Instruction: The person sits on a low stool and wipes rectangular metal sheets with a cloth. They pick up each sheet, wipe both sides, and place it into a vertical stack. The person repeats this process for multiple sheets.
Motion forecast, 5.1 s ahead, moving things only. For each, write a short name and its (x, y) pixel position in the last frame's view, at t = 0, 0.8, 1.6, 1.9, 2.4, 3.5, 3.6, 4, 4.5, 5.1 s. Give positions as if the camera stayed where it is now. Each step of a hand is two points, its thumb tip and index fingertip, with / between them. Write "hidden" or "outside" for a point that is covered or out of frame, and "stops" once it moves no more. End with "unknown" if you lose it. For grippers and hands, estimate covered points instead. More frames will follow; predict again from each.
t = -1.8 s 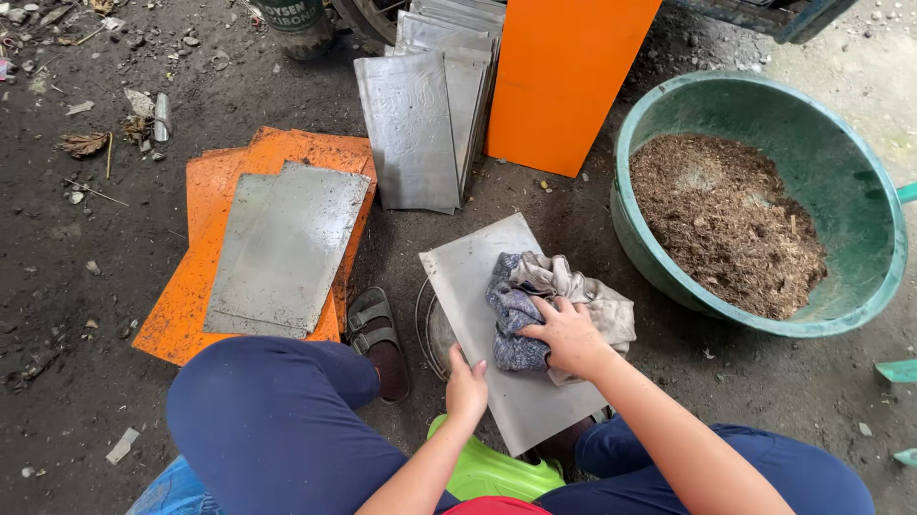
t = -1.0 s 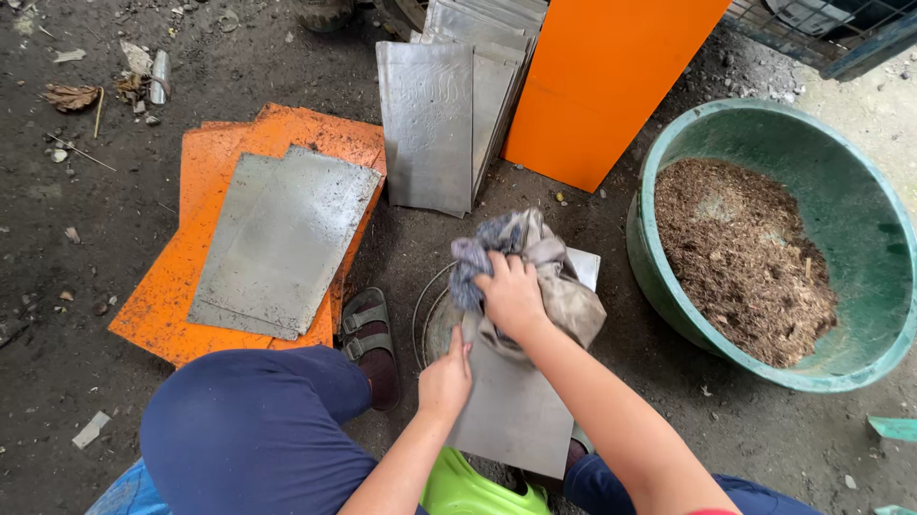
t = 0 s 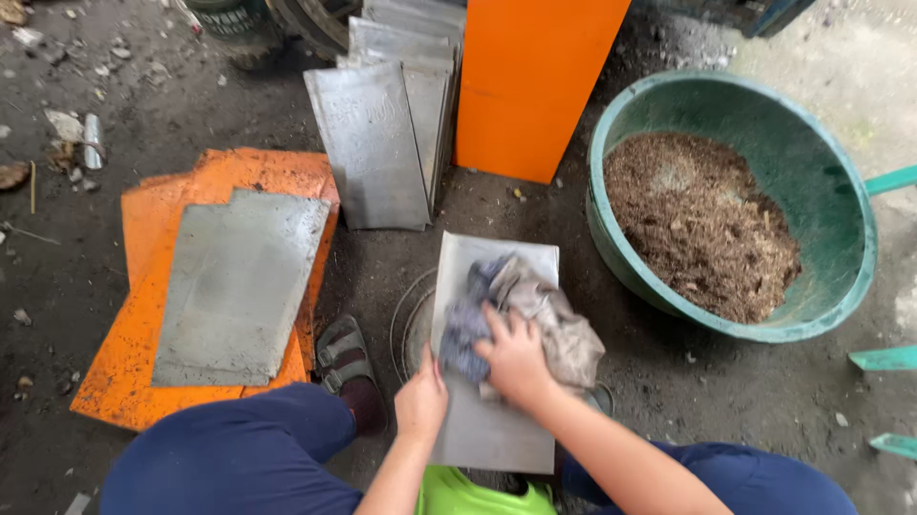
grey and beige cloth: (519, 326) (625, 273) (508, 372) (512, 347) (565, 258) (673, 331) (682, 324) (533, 323) (470, 317) (675, 311)
rectangular metal sheet: (494, 358) (494, 352) (488, 334) (486, 345) (489, 352) (416, 260) (446, 289) (441, 338) (471, 339) (475, 327)
left hand: (440, 363)/(427, 338) (438, 361)/(427, 338) (434, 351)/(423, 325) (432, 356)/(423, 336) (430, 365)/(412, 336) (320, 279)/(313, 255) (350, 294)/(343, 277) (385, 326)/(383, 321) (379, 345)/(379, 337) (379, 326)/(362, 313)
right hand: (488, 371)/(480, 352) (630, 258)/(633, 228) (490, 435)/(479, 404) (492, 398)/(489, 370) (558, 259)/(562, 228) (685, 308)/(701, 294) (696, 301)/(713, 288) (539, 311)/(541, 286) (454, 337)/(452, 319) (680, 303)/(686, 273)

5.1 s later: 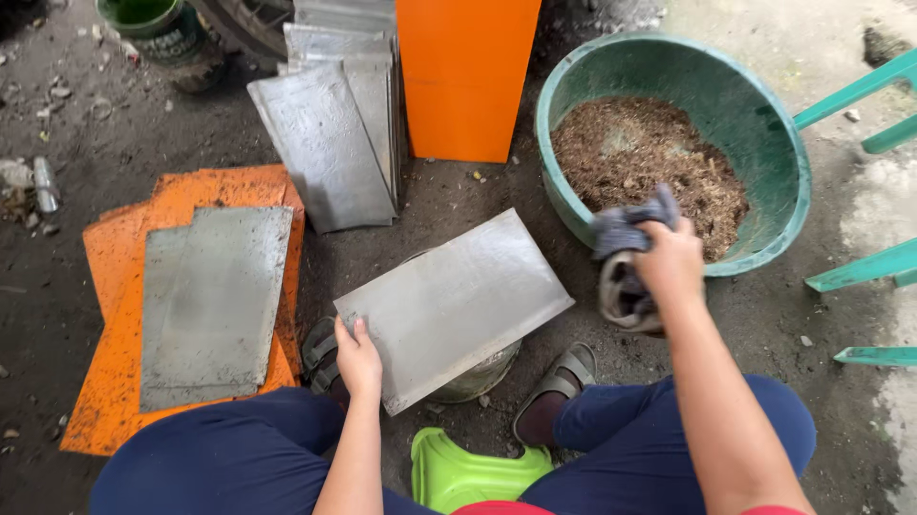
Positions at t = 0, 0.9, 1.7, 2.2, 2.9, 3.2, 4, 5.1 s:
grey and beige cloth: (633, 260) (558, 263) (496, 286) (539, 272) (629, 261) (503, 282) (653, 261) (664, 255)
rectangular metal sheet: (453, 308) (462, 345) (449, 332) (452, 332) (457, 318) (450, 319) (455, 318) (408, 276)
left hand: (359, 321)/(341, 312) (361, 341)/(356, 343) (359, 334)/(347, 335) (362, 330)/(354, 334) (357, 327)/(349, 332) (357, 328)/(349, 333) (397, 309)/(393, 297) (295, 216)/(291, 231)
right hand: (636, 252)/(638, 223) (540, 261)/(544, 246) (462, 306)/(457, 298) (494, 285)/(495, 274) (618, 252)/(621, 238) (498, 308)/(493, 299) (662, 256)/(661, 239) (678, 240)/(677, 226)

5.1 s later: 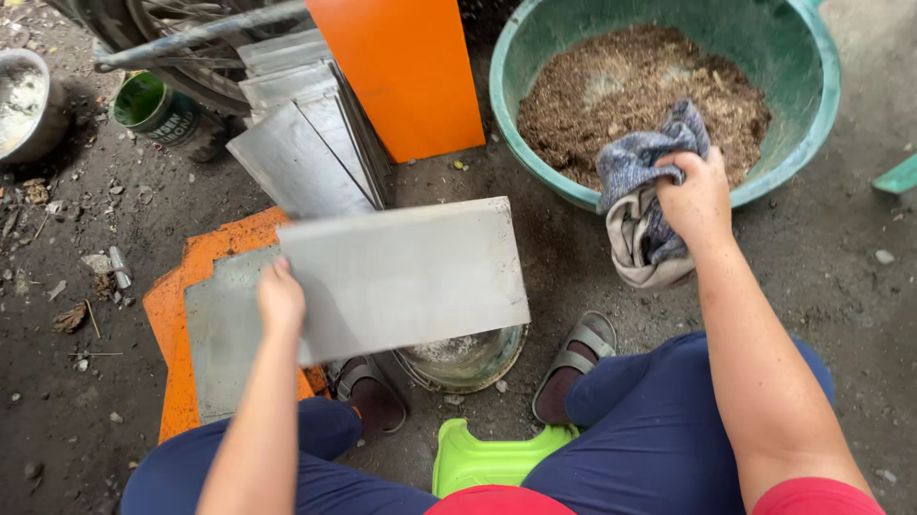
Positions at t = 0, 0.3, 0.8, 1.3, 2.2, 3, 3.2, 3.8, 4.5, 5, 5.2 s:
grey and beige cloth: (652, 197) (519, 233) (459, 288) (605, 206) (534, 219) (449, 314) (519, 280) (570, 237) (494, 241) (614, 184) (583, 161)
rectangular metal sheet: (404, 279) (442, 316) (450, 334) (460, 321) (463, 331) (452, 317) (453, 322) (456, 311) (460, 317) (440, 297) (415, 270)
left hand: (280, 250)/(286, 263) (334, 337)/(343, 343) (350, 354)/(359, 360) (355, 344)/(366, 353) (367, 354)/(374, 361) (352, 347)/(358, 353) (351, 352)/(357, 357) (351, 340)/(359, 339) (368, 339)/(383, 339) (332, 295)/(339, 292) (301, 295)/(306, 288)
right hand: (663, 177)/(658, 162) (526, 230)/(521, 213) (428, 337)/(428, 311) (596, 189)/(604, 168) (514, 216)/(520, 202) (428, 366)/(421, 364) (505, 327)/(505, 324) (563, 241)/(565, 227) (459, 258)/(454, 254) (635, 150)/(631, 130) (593, 132)/(580, 112)

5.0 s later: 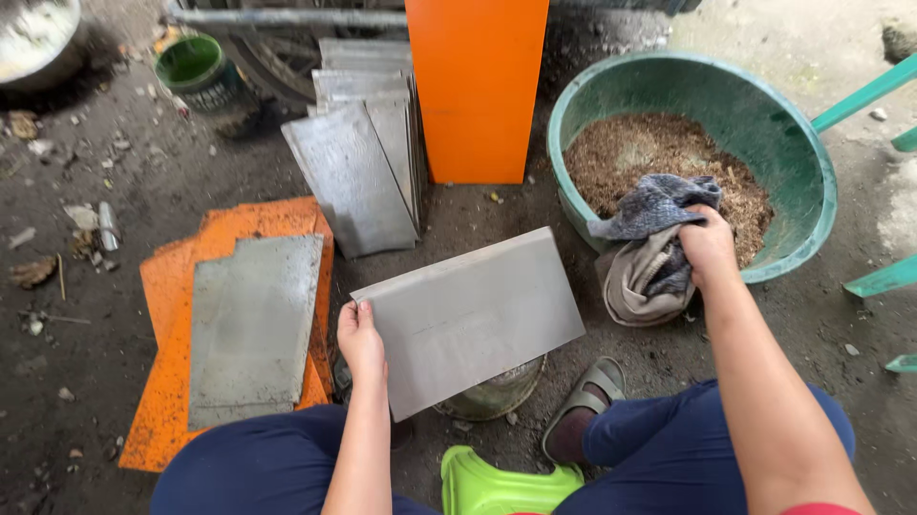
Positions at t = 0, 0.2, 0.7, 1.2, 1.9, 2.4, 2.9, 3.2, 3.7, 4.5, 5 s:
grey and beige cloth: (652, 246) (651, 221) (490, 261) (616, 260) (622, 252) (662, 182) (641, 205) (519, 198) (552, 283) (581, 268) (662, 297)
rectangular metal sheet: (467, 320) (471, 290) (453, 298) (469, 308) (469, 271) (524, 256) (516, 258) (456, 262) (399, 280) (473, 298) (473, 317)
left hand: (362, 299)/(368, 298) (358, 293)/(362, 287) (361, 310)/(364, 309) (353, 336)/(356, 335) (338, 336)/(341, 334) (420, 298)/(395, 257) (492, 236)/(460, 234) (412, 251)/(405, 247) (285, 286)/(282, 282) (385, 327)/(392, 312) (389, 367)/(412, 351)
right hand: (678, 221)/(675, 203) (667, 199)/(657, 179) (432, 293)/(449, 275) (647, 234)/(634, 222) (603, 253)/(618, 241) (596, 202)/(614, 171) (650, 182)/(645, 162) (524, 230)/(523, 191) (538, 272)/(545, 260) (589, 264)/(597, 246) (673, 276)/(681, 263)

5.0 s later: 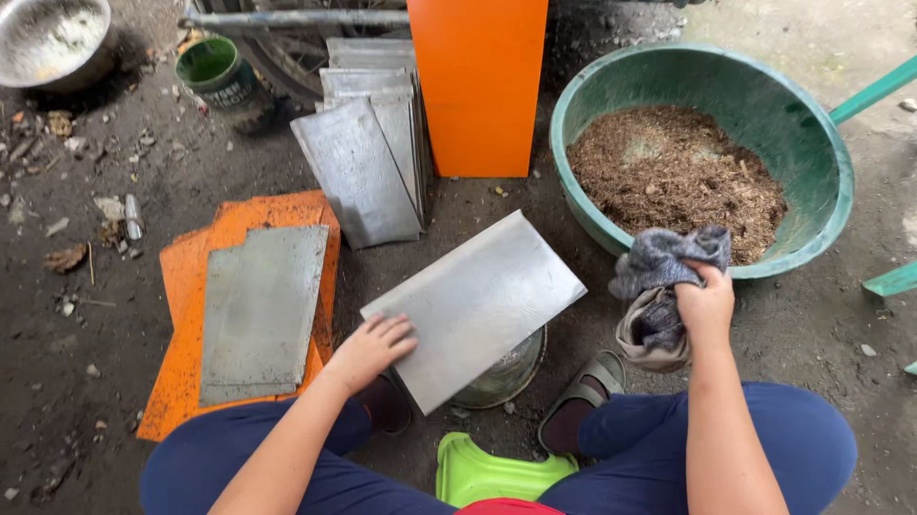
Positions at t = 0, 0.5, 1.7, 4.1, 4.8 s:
grey and beige cloth: (663, 290) (546, 260) (600, 264) (521, 345) (517, 297)
rectangular metal sheet: (473, 308) (472, 315) (418, 237) (374, 177) (374, 177)
left hand: (390, 354)/(413, 340) (403, 369)/(408, 359) (318, 269)/(316, 269) (294, 191)/(304, 183) (271, 378)/(283, 380)
right hand: (675, 269)/(683, 256) (532, 262)/(538, 236) (600, 264)/(589, 237) (488, 396)/(499, 392) (486, 344)/(483, 330)

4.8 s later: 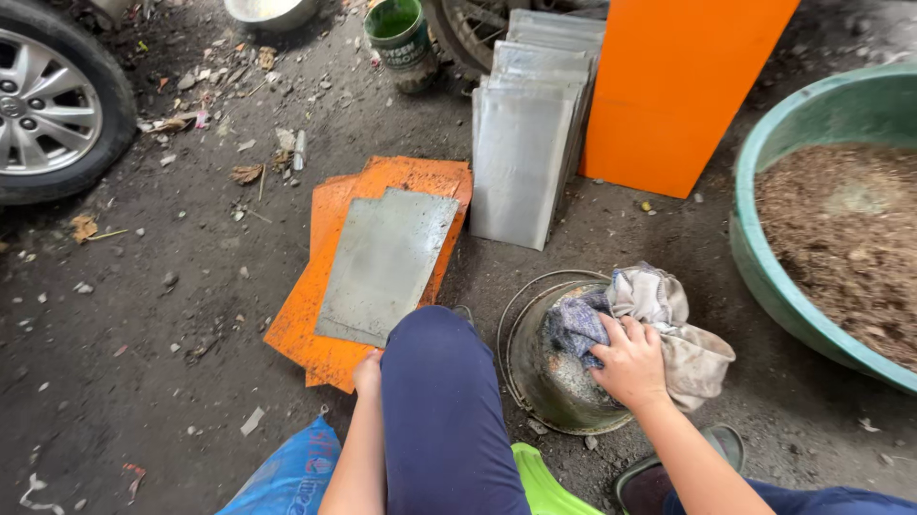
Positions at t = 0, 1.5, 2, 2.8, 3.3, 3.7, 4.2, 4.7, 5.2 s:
grey and beige cloth: (645, 332) (733, 334) outside (551, 338) (840, 348) (774, 292) (607, 319) (842, 339) (559, 326)
rectangular metal sheet: (394, 265) (302, 187) (583, 283) (616, 349) (627, 347) (590, 347) (578, 359) (589, 353) (594, 344)
left hand: (378, 328)/(387, 333) (248, 254)/(239, 232) (490, 339)/(491, 329) (494, 348)/(495, 342) (519, 349)/(514, 351) (488, 327)/(491, 334) (486, 345)/(487, 350) (490, 341)/(491, 346) (496, 332)/(493, 336)
right hand: (593, 370)/(594, 354) (732, 325)/(747, 303) outside (514, 380)/(518, 366) (820, 350)/(839, 336) (766, 309)/(780, 301) (550, 336)/(562, 331) (830, 320)/(846, 309) (538, 357)/(547, 336)

